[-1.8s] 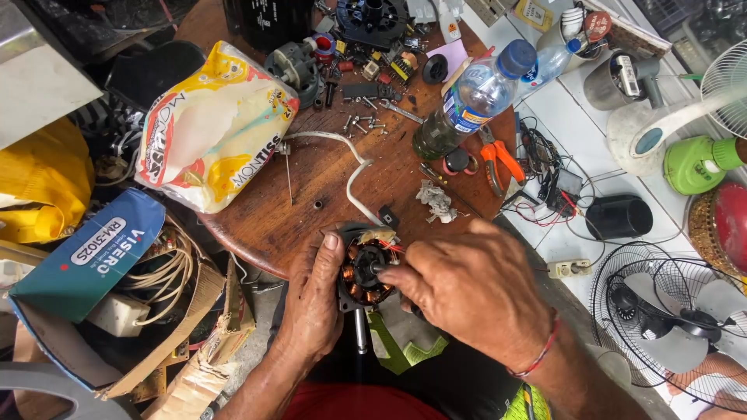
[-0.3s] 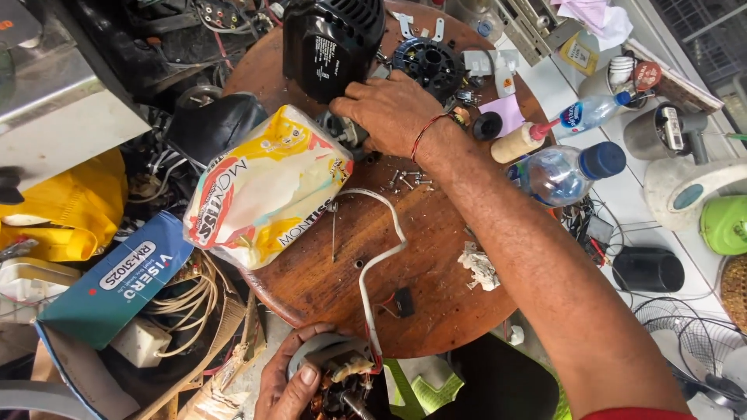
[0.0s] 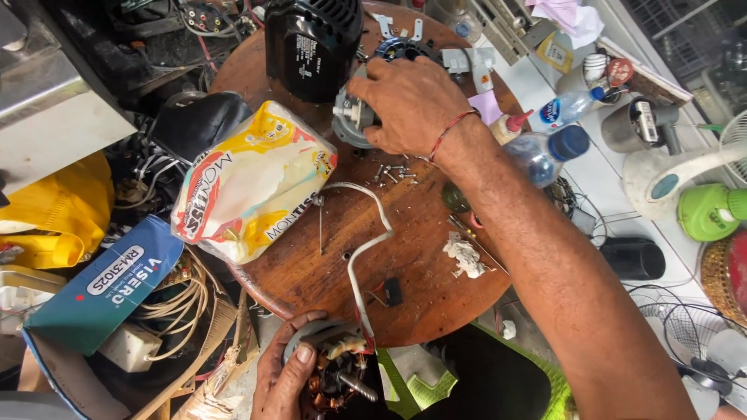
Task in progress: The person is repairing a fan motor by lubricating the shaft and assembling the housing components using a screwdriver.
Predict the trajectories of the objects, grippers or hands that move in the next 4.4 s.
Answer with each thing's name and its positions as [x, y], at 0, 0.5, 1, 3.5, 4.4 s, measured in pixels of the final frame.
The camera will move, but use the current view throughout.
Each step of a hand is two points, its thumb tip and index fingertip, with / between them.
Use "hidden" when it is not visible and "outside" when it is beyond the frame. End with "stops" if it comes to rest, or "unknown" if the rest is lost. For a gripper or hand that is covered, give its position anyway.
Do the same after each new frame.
fan motor with shaft and wires: [331, 369] [336, 348] [365, 335] hidden [372, 291]
grey motor end cover with gearbox: [354, 114] [456, 263] [472, 313] [426, 279] [426, 279]
small oil bottle with red nozzle: [505, 128] hidden hidden [537, 141] [527, 304]
left hand: [310, 343]/[324, 315] [305, 337]/[309, 300] [343, 326]/[339, 292] unknown
right hand: [366, 134]/[351, 87] [494, 243]/[448, 216] [507, 306]/[477, 277] [499, 157]/[515, 114] [519, 314]/[531, 268]

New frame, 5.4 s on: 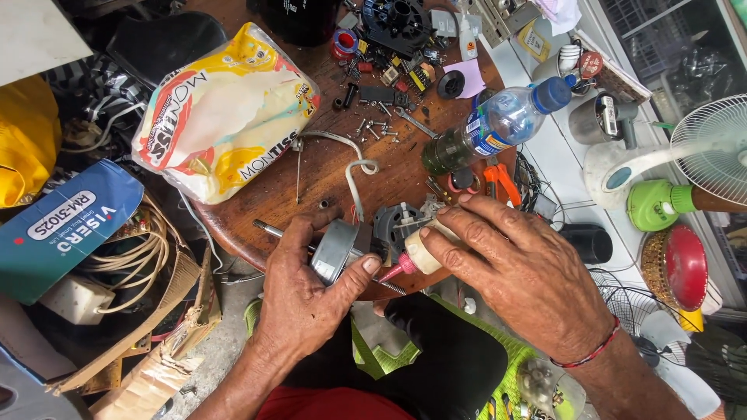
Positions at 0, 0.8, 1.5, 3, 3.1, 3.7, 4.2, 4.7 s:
fan motor with shaft and wires: [342, 252] [332, 254] [334, 255] [306, 256] [322, 259] [354, 267] [352, 282] [358, 293]
grey motor end cover with gearbox: [399, 229] [399, 229] [399, 229] [439, 255] [437, 275] [417, 285] [405, 321] [403, 331]
small oil bottle with red nozzle: [427, 249] [413, 252] [428, 257] [396, 149] stops
left hand: [370, 259]/[339, 210] [361, 261]/[336, 216] [360, 262]/[329, 220] [311, 252]/[288, 227] [334, 256]/[306, 229] [372, 273]/[337, 235] [353, 307]/[340, 249] [361, 338]/[341, 265]
right hand: [459, 252]/[428, 236] [442, 261]/[415, 242] [459, 268]/[428, 243] [470, 257]/[461, 226] [465, 284]/[447, 240] [450, 297]/[449, 255] [405, 357]/[440, 317] [389, 367]/[421, 334]

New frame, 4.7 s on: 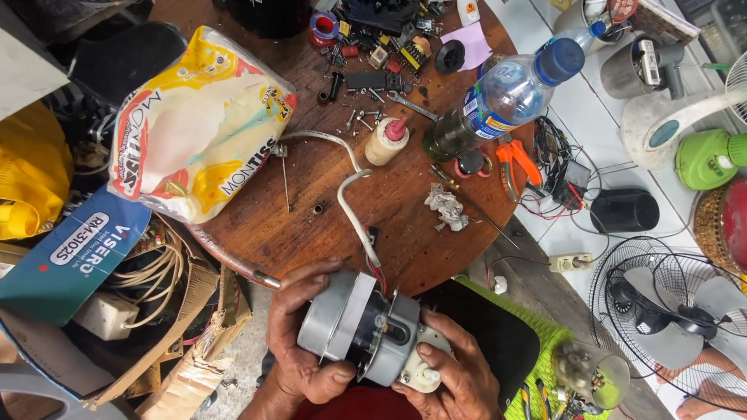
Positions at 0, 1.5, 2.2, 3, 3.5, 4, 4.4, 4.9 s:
fan motor with shaft and wires: [342, 317] [290, 287] [323, 306] [330, 320] [343, 311] [351, 314] [355, 321] [341, 307]
grey motor end cover with gearbox: [404, 345] [410, 232] stops
left hand: [345, 370]/[324, 286] [208, 283]/[265, 239] [280, 348]/[287, 286] [280, 342]/[303, 268] [295, 298]/[329, 254] [311, 306]/[339, 261] [310, 321]/[336, 270] [314, 308]/[333, 265]
right hand: [394, 380]/[424, 347] [405, 248]/[422, 207] [313, 343]/[305, 287] [330, 370]/[374, 261] [338, 360]/[384, 267] [350, 364]/[394, 272] [347, 369]/[396, 273] [372, 362]/[404, 253]

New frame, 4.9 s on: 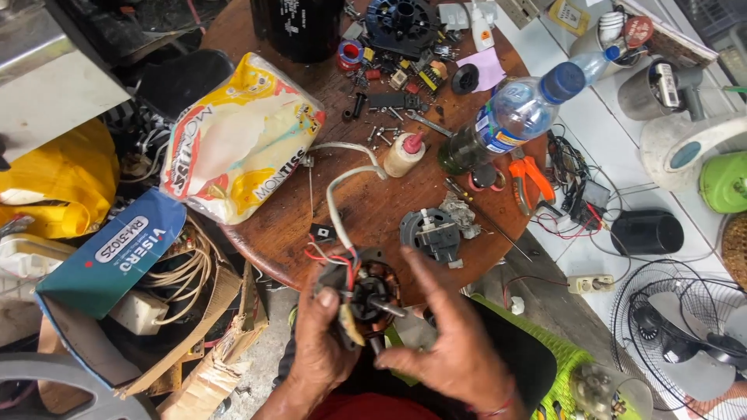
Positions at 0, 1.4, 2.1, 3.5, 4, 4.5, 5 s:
fan motor with shaft and wires: [360, 299] [334, 289] [339, 283] [349, 290] [354, 313] [350, 317] [354, 308]
grey motor end cover with gearbox: [430, 236] [427, 239] [421, 292] [407, 308] [407, 335] [396, 333] [400, 332]
left hand: [336, 296]/[352, 261] [292, 272]/[335, 253] [353, 280]/[329, 238] [361, 309]/[347, 250] [356, 344]/[353, 264] [358, 340]/[353, 276] [374, 334]/[366, 276]
right hand: [387, 351]/[419, 252] [420, 251]/[450, 213] [464, 285]/[432, 258] [418, 348]/[449, 298] [465, 379]/[450, 294] [382, 293]/[352, 265] [372, 308]/[346, 240]

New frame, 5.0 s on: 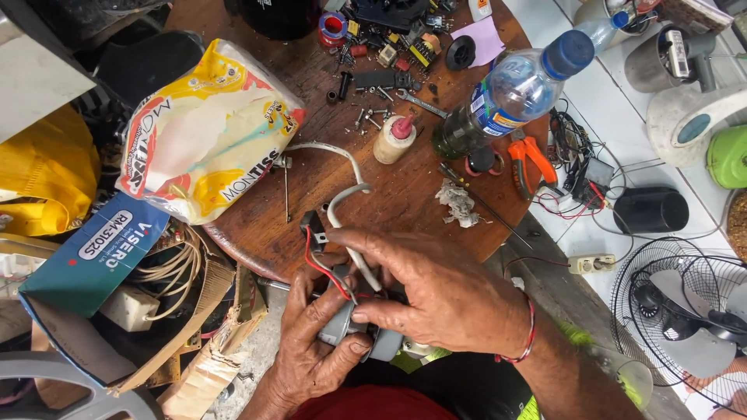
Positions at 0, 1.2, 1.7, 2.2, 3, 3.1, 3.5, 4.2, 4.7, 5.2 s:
fan motor with shaft and wires: [338, 315] [342, 304] [335, 302] [346, 302] [363, 288] [363, 295] [366, 302] [351, 286] [353, 298] [361, 314]
grey motor end cover with gearbox: [386, 343] [386, 330] [381, 319] [387, 321] [400, 308] [401, 310] [406, 309] [378, 310] [372, 329] [366, 351]
left hand: [360, 342]/[350, 279] [355, 338]/[345, 279] [342, 336]/[348, 287] [353, 339]/[358, 287] [382, 323]/[393, 277] [389, 329]/[387, 272] [397, 332]/[381, 261] [363, 319]/[343, 238] [342, 303]/[355, 255] [354, 328]/[362, 273]
right hand: [357, 315]/[326, 243] [379, 294]/[368, 278] [370, 362]/[393, 278] [372, 368]/[401, 284] [381, 352]/[413, 277] [382, 353]/[415, 277] [393, 350]/[415, 269] [395, 379]/[433, 253] [386, 338]/[365, 284] [417, 340]/[395, 265]

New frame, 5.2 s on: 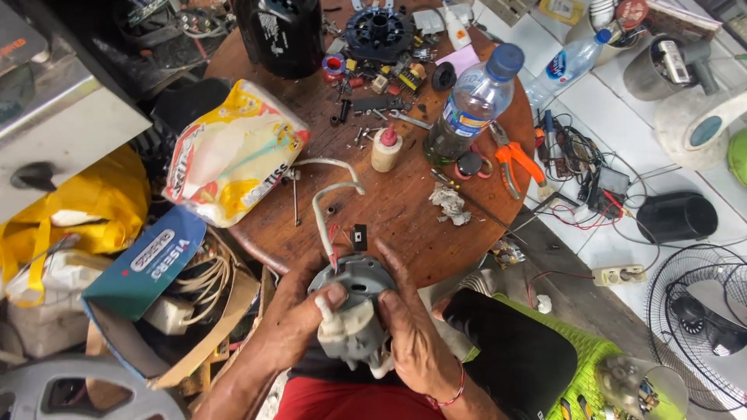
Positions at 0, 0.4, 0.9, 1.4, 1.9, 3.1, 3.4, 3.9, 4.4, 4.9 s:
fan motor with shaft and wires: [348, 280] [353, 295] [351, 309] [341, 308] [344, 313] [362, 242] [371, 235] [370, 238] [364, 238] [351, 233]
grey motor end cover with gearbox: [353, 310] [301, 296] [300, 307] [288, 301] [290, 304] [388, 255] [401, 254] [397, 251] [389, 246] [376, 248]
left hand: [340, 288]/[354, 254] [293, 277]/[339, 269] [286, 309]/[341, 291] [270, 314]/[329, 290] [282, 311]/[330, 297] [399, 250]/[361, 214] [412, 250]/[369, 215] [395, 258]/[376, 209] [392, 272]/[360, 208] [323, 276]/[293, 227]
right hand: [388, 291]/[376, 240] [389, 315]/[374, 279] [387, 316]/[383, 316] [406, 306]/[394, 363] [402, 317]/[395, 337] [398, 313]/[425, 260] [388, 275]/[399, 255] [391, 277]/[400, 263] [424, 219]/[431, 195] [394, 115]/[395, 105]

